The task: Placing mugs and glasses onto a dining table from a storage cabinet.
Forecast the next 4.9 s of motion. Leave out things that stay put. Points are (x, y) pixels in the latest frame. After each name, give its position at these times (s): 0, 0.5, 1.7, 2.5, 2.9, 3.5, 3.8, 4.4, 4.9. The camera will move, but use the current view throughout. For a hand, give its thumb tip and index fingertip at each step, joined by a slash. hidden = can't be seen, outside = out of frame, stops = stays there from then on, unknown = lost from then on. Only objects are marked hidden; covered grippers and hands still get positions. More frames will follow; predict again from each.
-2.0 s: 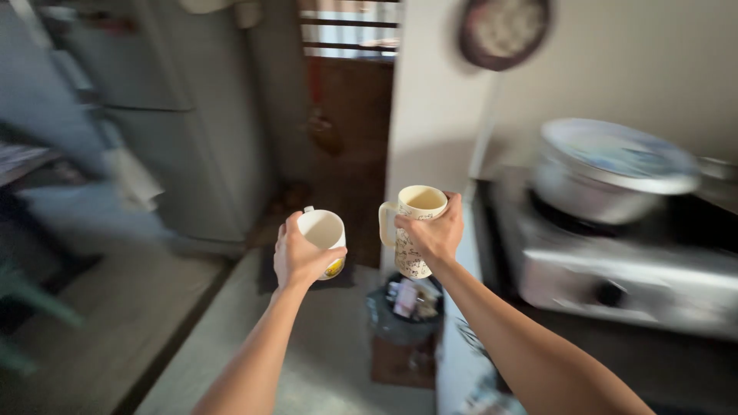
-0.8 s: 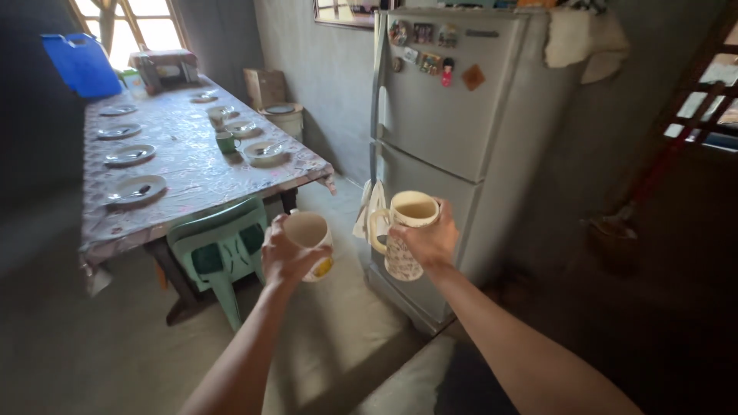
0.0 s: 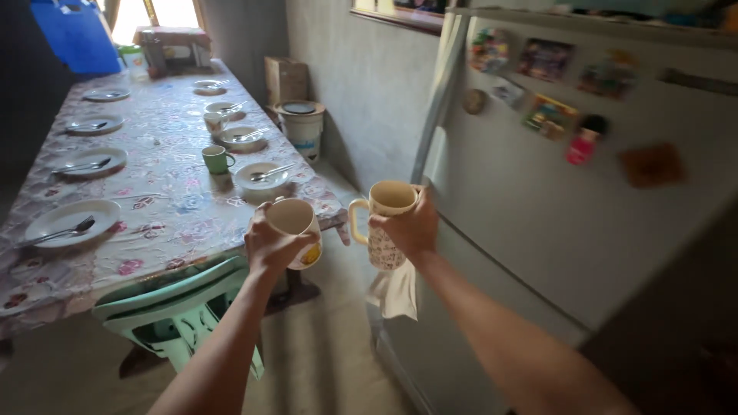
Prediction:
white mug with yellow print: (295, 231) (301, 141) (307, 113) (315, 108) (319, 96) (295, 70) (283, 65) (257, 70) (249, 79)
tall cream patterned mug: (391, 225) (363, 158) (345, 113) (349, 113) (348, 98) (320, 77) (307, 69) (277, 55) (260, 55)
left hand: (313, 234)/(272, 203) (313, 157)/(283, 137) (309, 134)/(279, 126) (310, 125)/(283, 119) (313, 113)/(288, 108) (291, 87)/(269, 82) (280, 80)/(260, 78) (257, 78)/(239, 77) (251, 84)/(234, 83)
right hand: (371, 217)/(407, 190) (350, 146)/(374, 130) (338, 111)/(347, 97) (343, 110)/(351, 99) (343, 95)/(349, 84) (315, 74)/(320, 64) (303, 68)/(305, 59) (273, 58)/(270, 50) (255, 62)/(249, 55)

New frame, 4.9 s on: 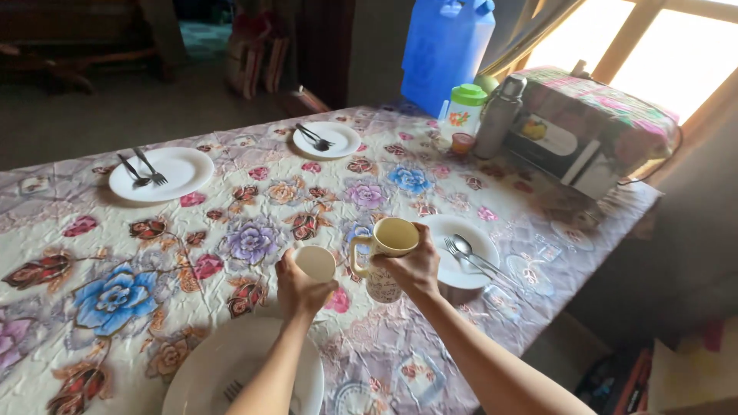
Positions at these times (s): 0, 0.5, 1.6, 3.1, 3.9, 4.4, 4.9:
white mug with yellow print: (315, 273) (335, 262) (230, 269) stops
tall cream patterned mug: (391, 258) (404, 231) (414, 195) (408, 204) (419, 195) (419, 195) hidden
left hand: (331, 280)/(289, 249) (353, 275)/(309, 245) (381, 216)/(375, 212) (392, 236)/(378, 235) (287, 220)/(291, 224) (60, 343)/(77, 339) outside
right hand: (375, 258)/(408, 227) (385, 238)/(414, 208) (399, 215)/(408, 187) (401, 223)/(392, 191) (364, 198)/(356, 189) (191, 258)/(181, 251) outside

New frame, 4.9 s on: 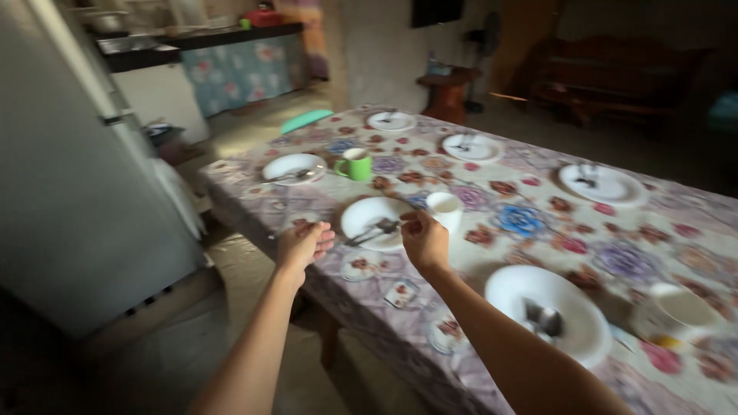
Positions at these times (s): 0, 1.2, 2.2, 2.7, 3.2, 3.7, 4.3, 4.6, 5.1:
white mug with orange print: (444, 213) (444, 213) (454, 234) (451, 230) (446, 235) (436, 215) stops
green mug: (357, 165) (357, 165) (357, 165) (357, 165) (357, 165) (354, 192) (349, 178) stops
left hand: (320, 224)/(327, 227) (385, 202)/(389, 206) (424, 221)/(427, 229) (424, 221)/(428, 226) (430, 227)/(433, 233) (377, 219)/(370, 214) (357, 202)/(357, 204) (356, 199)/(355, 202) (339, 195)/(340, 201)
right hand: (405, 225)/(403, 217) (446, 225)/(470, 210) (476, 259)/(490, 256) (466, 250)/(504, 247) (457, 268)/(484, 269) (421, 225)/(432, 216) (369, 211)/(383, 202) stops

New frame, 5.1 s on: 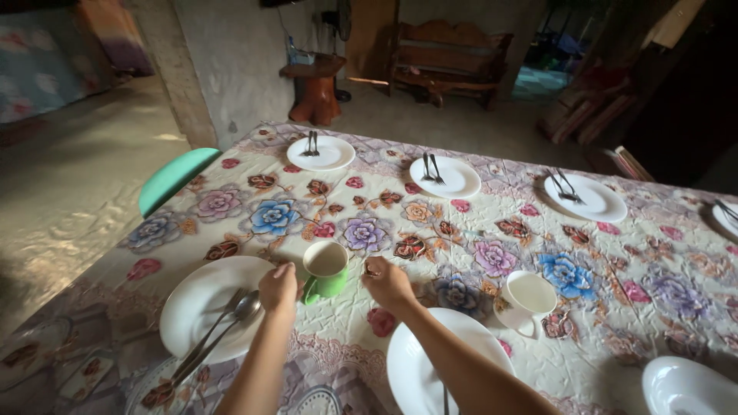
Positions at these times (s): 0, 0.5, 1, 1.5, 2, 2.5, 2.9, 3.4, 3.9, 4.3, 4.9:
left hand: (289, 263)/(291, 270) (231, 265)/(237, 265) (40, 287)/(49, 288) outside (55, 185)/(63, 186) (178, 136)/(178, 135) (190, 134)/(196, 134) (95, 102)/(102, 102) (3, 84)/(11, 85) outside outside
right hand: (363, 277)/(370, 260) (353, 254)/(349, 246) (185, 239)/(184, 232) (121, 206)/(116, 201) (156, 158)/(154, 155) (213, 128)/(214, 126) (227, 121)/(227, 117) (157, 88)/(157, 86) (94, 59)/(89, 59) (39, 45)/(33, 45) outside

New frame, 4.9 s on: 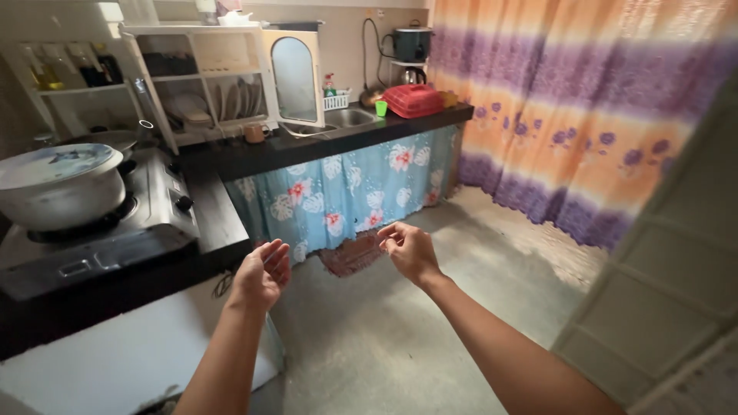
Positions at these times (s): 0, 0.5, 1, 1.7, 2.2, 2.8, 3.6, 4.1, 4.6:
purple-tinted drinking glass: hidden hidden (232, 122) (232, 122) (245, 136) (250, 152) (230, 137) (232, 135) (260, 135)
clear greenish drinking glass: hidden hidden (252, 117) (252, 117) (265, 125) (266, 142) (256, 127) (248, 121) (254, 122)
left hand: (269, 246)/(278, 244) (251, 177)/(257, 176) (241, 137)/(246, 137) (247, 123)/(244, 128) (254, 134)/(232, 133) (261, 160)/(242, 144) (240, 140)/(218, 128) (248, 133)/(218, 126) (276, 130)/(248, 124)
right hand: (390, 239)/(381, 235) (342, 159)/(337, 158) (318, 122)/(315, 122) (286, 112)/(285, 110) (267, 132)/(268, 120) (269, 154)/(267, 139) (255, 133)/(254, 122) (255, 121)/(239, 106) (271, 119)/(245, 103)

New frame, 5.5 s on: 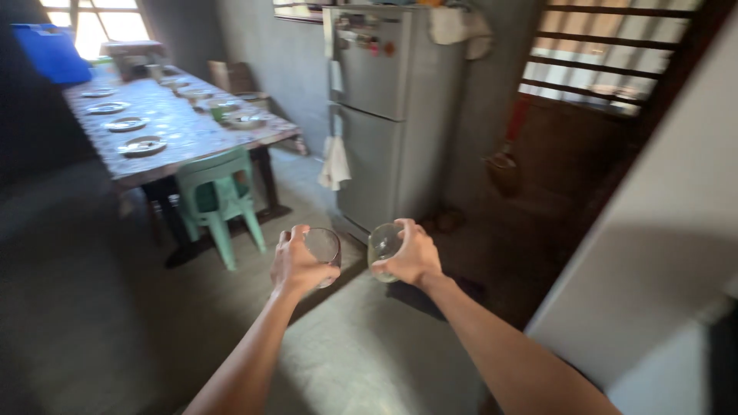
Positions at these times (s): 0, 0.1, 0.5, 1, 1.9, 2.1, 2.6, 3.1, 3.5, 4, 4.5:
purple-tinted drinking glass: (322, 255) (312, 243) (263, 196) (190, 173) (129, 135) (131, 126) (129, 120) (150, 122) (169, 123) (172, 124) (175, 125)
clear greenish drinking glass: (386, 250) (368, 234) (312, 188) (240, 169) (180, 134) (179, 125) (185, 119) (193, 128) (200, 133) (204, 142) (200, 147)
left hand: (332, 275)/(305, 227) (323, 263)/(292, 219) (280, 205)/(243, 180) (206, 179)/(165, 161) (143, 143)/(112, 126) (145, 133)/(116, 118) (140, 128)/(120, 114) (155, 128)/(145, 114) (172, 128)/(166, 115) (172, 129)/(171, 116) (172, 130)/(178, 117)
right hand: (377, 266)/(401, 220) (360, 253)/(378, 206) (310, 206)/(315, 166) (237, 177)/(242, 146) (176, 142)/(185, 117) (173, 131)/(182, 109) (174, 125)/(188, 107) (178, 128)/(196, 114) (187, 134)/(202, 120) (192, 142)/(208, 130) (187, 147)/(205, 136)

